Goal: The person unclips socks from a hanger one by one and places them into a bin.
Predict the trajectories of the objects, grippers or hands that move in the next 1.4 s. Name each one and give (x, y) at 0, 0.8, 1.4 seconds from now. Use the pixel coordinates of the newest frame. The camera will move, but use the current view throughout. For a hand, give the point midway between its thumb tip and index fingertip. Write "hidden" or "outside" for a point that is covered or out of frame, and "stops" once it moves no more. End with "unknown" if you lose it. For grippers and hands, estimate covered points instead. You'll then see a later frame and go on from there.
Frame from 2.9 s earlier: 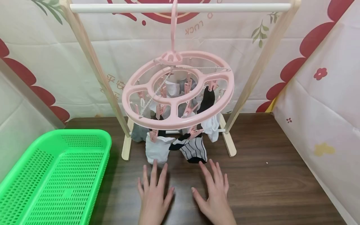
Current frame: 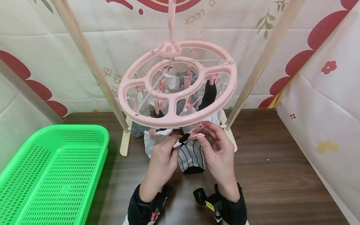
black and white striped sock: (190, 155) (186, 157) (181, 157)

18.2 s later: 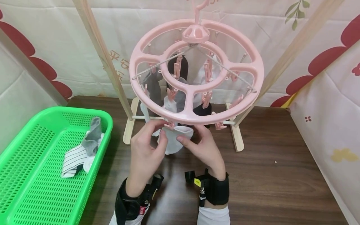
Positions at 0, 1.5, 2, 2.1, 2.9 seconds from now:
white sock: (175, 139) (178, 151) (177, 152) (177, 152) hidden
left hand: (170, 126) (183, 140) stops

